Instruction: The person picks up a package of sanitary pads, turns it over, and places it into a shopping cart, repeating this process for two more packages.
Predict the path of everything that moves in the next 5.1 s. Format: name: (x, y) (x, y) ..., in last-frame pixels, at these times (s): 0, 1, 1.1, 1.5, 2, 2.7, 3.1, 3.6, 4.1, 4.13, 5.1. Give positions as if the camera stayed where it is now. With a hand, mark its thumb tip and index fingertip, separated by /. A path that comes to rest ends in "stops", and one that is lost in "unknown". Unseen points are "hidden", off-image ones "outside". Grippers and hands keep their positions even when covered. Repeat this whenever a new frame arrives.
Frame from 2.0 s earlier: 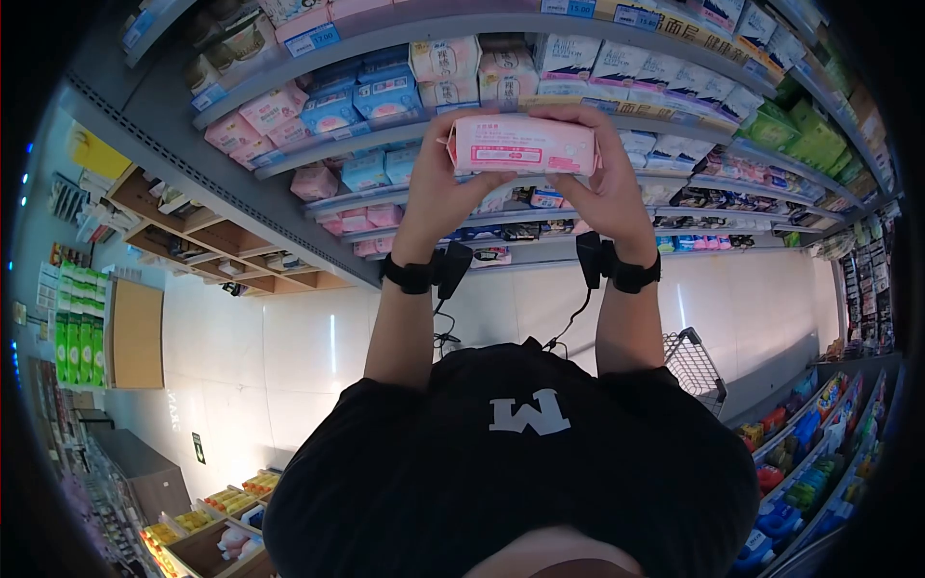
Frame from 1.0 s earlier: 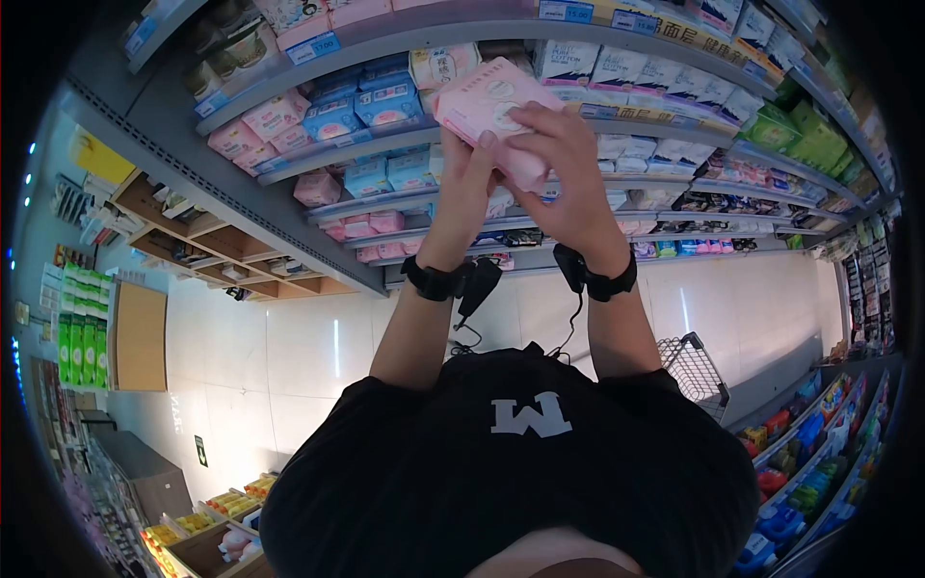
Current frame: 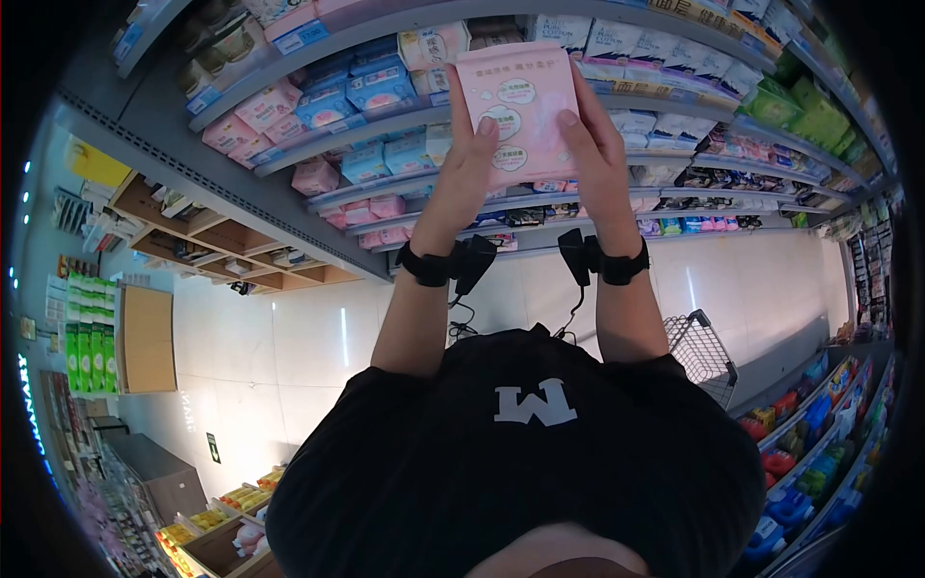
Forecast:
pale pink sanitary pad package: (517, 113) (714, 196) (721, 193) (752, 171) (752, 192) (786, 292) (821, 351) (818, 413) (831, 407) (831, 405) (788, 415)
left hand: (492, 116)/(452, 73) (682, 170)/(656, 100) (697, 167)/(677, 120) (736, 159)/(722, 129) (741, 178)/(741, 154) (768, 274)/(792, 244) (830, 321)/(840, 322) (831, 393)/(836, 393) (844, 387)/(842, 406) (844, 385)/(842, 405) (785, 399)/(780, 402)
right hand: (562, 114)/(572, 65) (721, 193)/(717, 149) (729, 194)/(730, 156) (775, 193)/(790, 179) (775, 217)/(795, 216) (773, 316)/(797, 319) (786, 342)/(808, 370) (790, 397)/(800, 422) (805, 388)/(814, 415) (805, 386)/(814, 413) (773, 426)/(768, 426)

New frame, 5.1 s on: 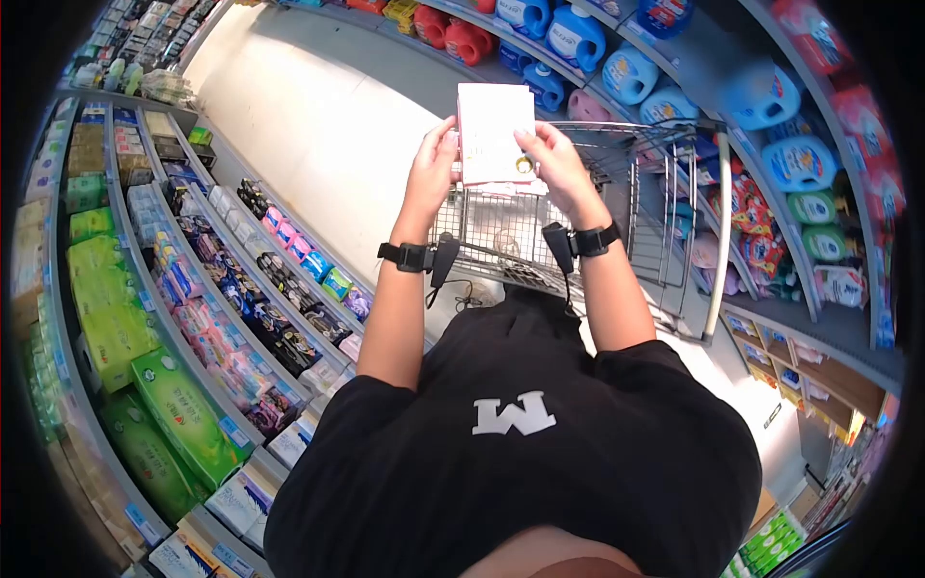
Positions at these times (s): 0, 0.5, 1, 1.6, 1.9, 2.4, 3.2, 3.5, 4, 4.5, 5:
pale pink sanitary pad package: (496, 134) (480, 167) (473, 159) (460, 167) stops
left hand: (457, 137)/(456, 123) (474, 189)/(469, 187) (468, 183)/(451, 170) (465, 199)/(468, 196) (430, 260)/(432, 254) (430, 363)/(433, 372) (474, 400)/(483, 402) (513, 429)/(524, 426) (501, 432)/(505, 432) (528, 426)/(536, 424) (543, 420)/(540, 421)
right hand: (518, 133)/(513, 129) (484, 181)/(486, 190) (476, 169)/(486, 166) (502, 196)/(500, 203) (534, 265)/(541, 248) (586, 299)/(571, 284) (543, 282)/(544, 264) (535, 247)/(535, 230) (494, 252)/(492, 248) (491, 251)/(491, 240) (493, 260)/(489, 246)

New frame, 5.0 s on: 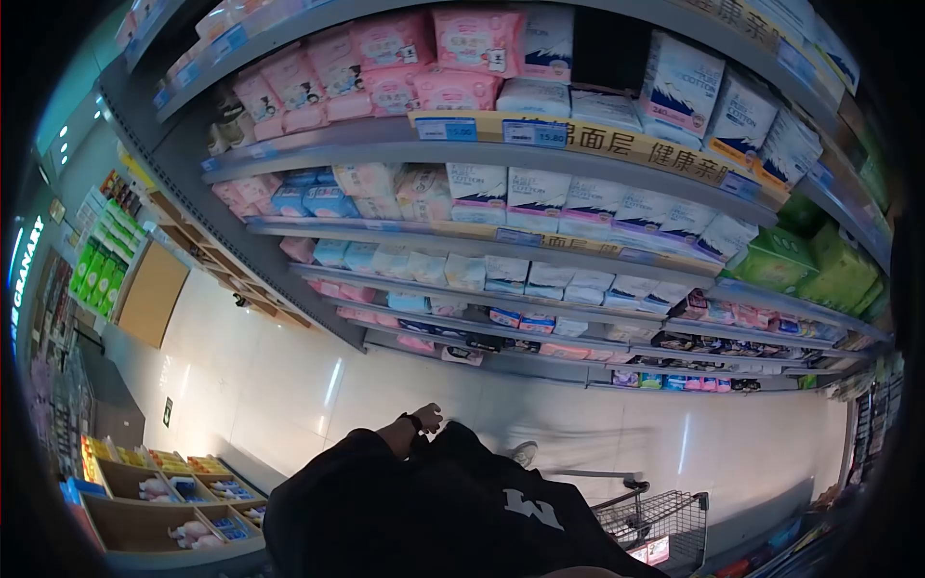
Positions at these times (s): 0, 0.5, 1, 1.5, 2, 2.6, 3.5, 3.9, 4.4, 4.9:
bright pink sanitary pad package with cartoon: (478, 40) (478, 40) (478, 40) (478, 40) (478, 40) (478, 40) (484, 36) (480, 38) (410, 160) (411, 287)
left hand: (442, 419)/(439, 410) (390, 417)/(391, 413) (383, 422)/(382, 424) (394, 403)/(393, 405) (384, 419)/(385, 425) (400, 367)/(402, 356) (450, 60)/(435, 32) (450, 47)/(430, 16) (356, 178)/(342, 130) (351, 290)/(366, 251)
right hand: (563, 516)/(571, 521) (577, 546)/(584, 544) (580, 506)/(577, 507) (591, 497)/(590, 495) (576, 504)/(586, 505) (603, 401)/(607, 389) (478, 53)/(522, 25) (478, 42)/(525, 16) (406, 172)/(450, 126) (432, 301)/(448, 272)

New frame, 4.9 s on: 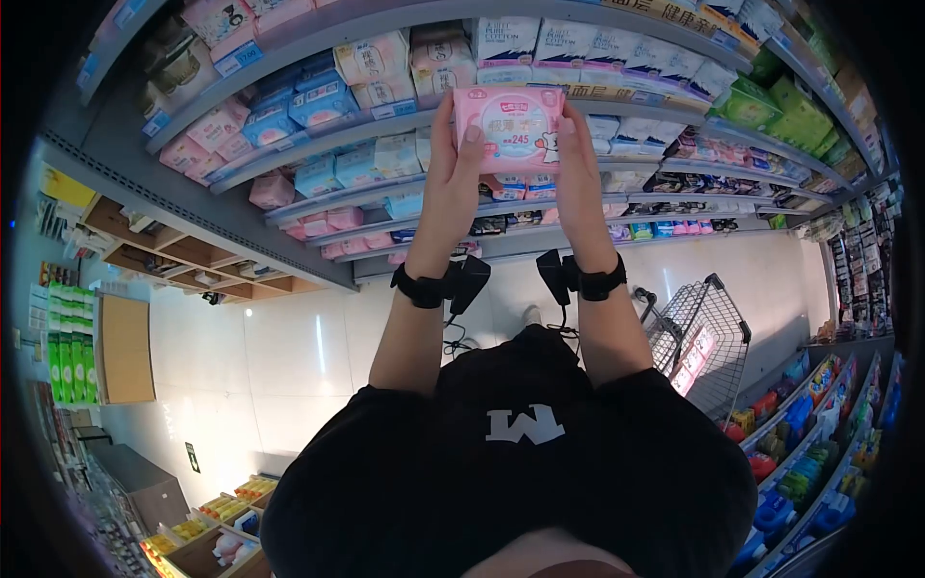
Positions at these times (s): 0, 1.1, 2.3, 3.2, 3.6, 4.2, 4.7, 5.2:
bright pink sanitary pad package with cartoon: (509, 129) (574, 141) (601, 124) (596, 127) (602, 129) (602, 134) (620, 150) (624, 157)
left hand: (472, 128)/(454, 97) (545, 137)/(532, 112) (558, 107)/(563, 123) (543, 112)/(555, 129) (548, 112)/(559, 120) (554, 118)/(565, 134) (584, 134)/(573, 126) (609, 146)/(589, 120)
right hand: (566, 122)/(555, 101) (633, 138)/(618, 141) (668, 118)/(648, 124) (663, 128)/(647, 142) (668, 128)/(650, 141) (665, 131)/(649, 127) (677, 144)/(658, 113) (674, 162)/(682, 119)

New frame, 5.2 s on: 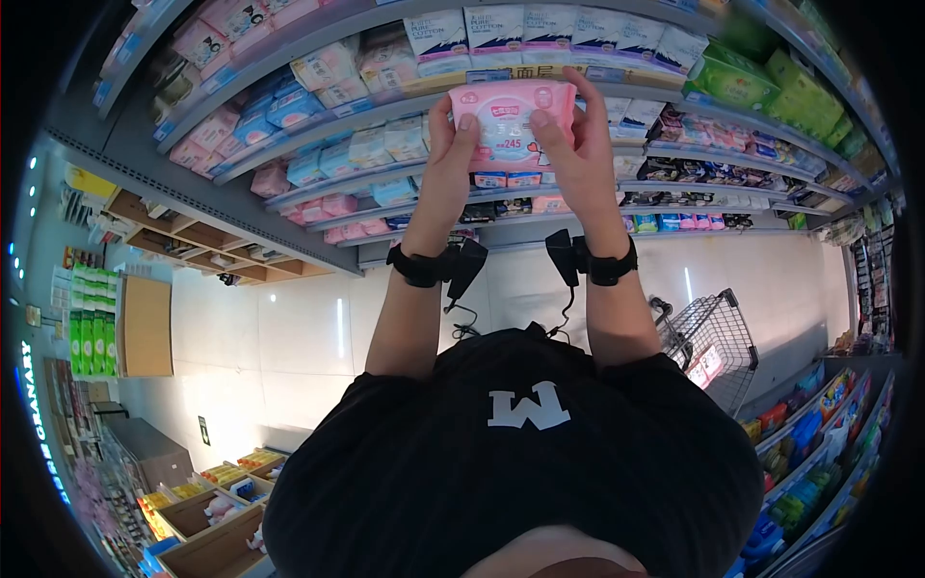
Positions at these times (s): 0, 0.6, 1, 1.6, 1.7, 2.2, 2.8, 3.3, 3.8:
bright pink sanitary pad package with cartoon: (512, 126) (482, 103) (531, 94) (501, 108) (498, 112) (499, 117) (504, 117) (508, 114) (524, 126)
left hand: (469, 115)/(467, 96) (484, 108)/(445, 83) (494, 127)/(488, 79) (448, 100)/(482, 91) (439, 96)/(474, 88) (425, 109)/(479, 103) (428, 106)/(461, 93) (437, 104)/(475, 92) (521, 168)/(484, 82)
right hand: (535, 117)/(565, 74) (523, 115)/(570, 70) (571, 92)/(531, 71) (522, 109)/(533, 73) (520, 113)/(536, 75) (530, 112)/(546, 98) (547, 116)/(553, 104) (550, 112)/(557, 102) (556, 97)/(563, 60)

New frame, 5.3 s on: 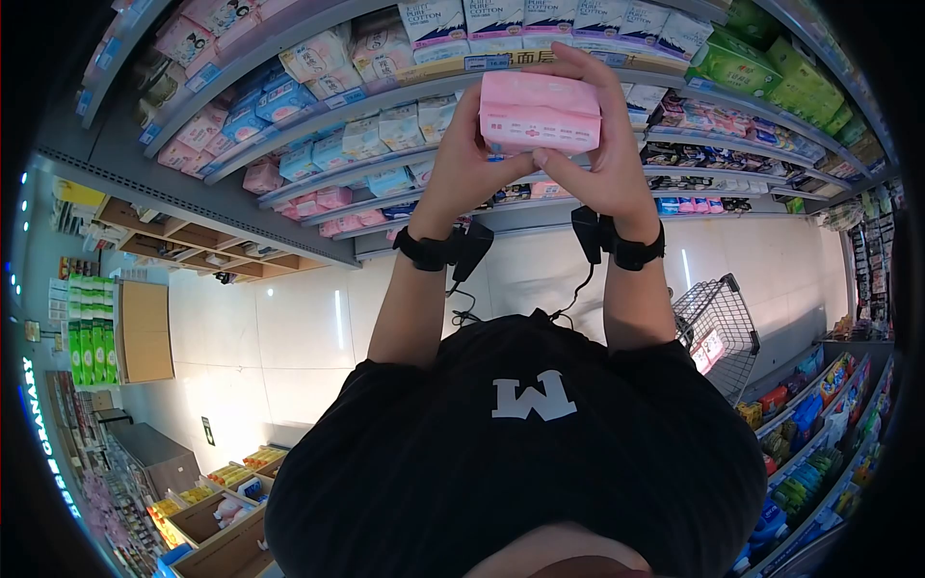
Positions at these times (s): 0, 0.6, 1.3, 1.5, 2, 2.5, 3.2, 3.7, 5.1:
bright pink sanitary pad package with cartoon: (539, 114) (539, 115) (579, 94) (579, 82) (591, 97) (658, 146) (689, 90) (731, 188) (796, 297)
left hand: (547, 161)/(510, 83) (546, 162)/(509, 84) (554, 147)/(508, 64) (539, 113)/(512, 55) (543, 82)/(532, 50) (682, 149)/(653, 75) (686, 123)/(681, 60) (711, 200)/(744, 161) (800, 289)/(801, 282)
right hand: (548, 152)/(560, 50) (548, 156)/(556, 59) (603, 106)/(628, 68) (613, 87)/(627, 75) (633, 100)/(617, 71) (681, 111)/(653, 104) (702, 121)/(729, 101) (709, 205)/(751, 195) (803, 306)/(802, 308)

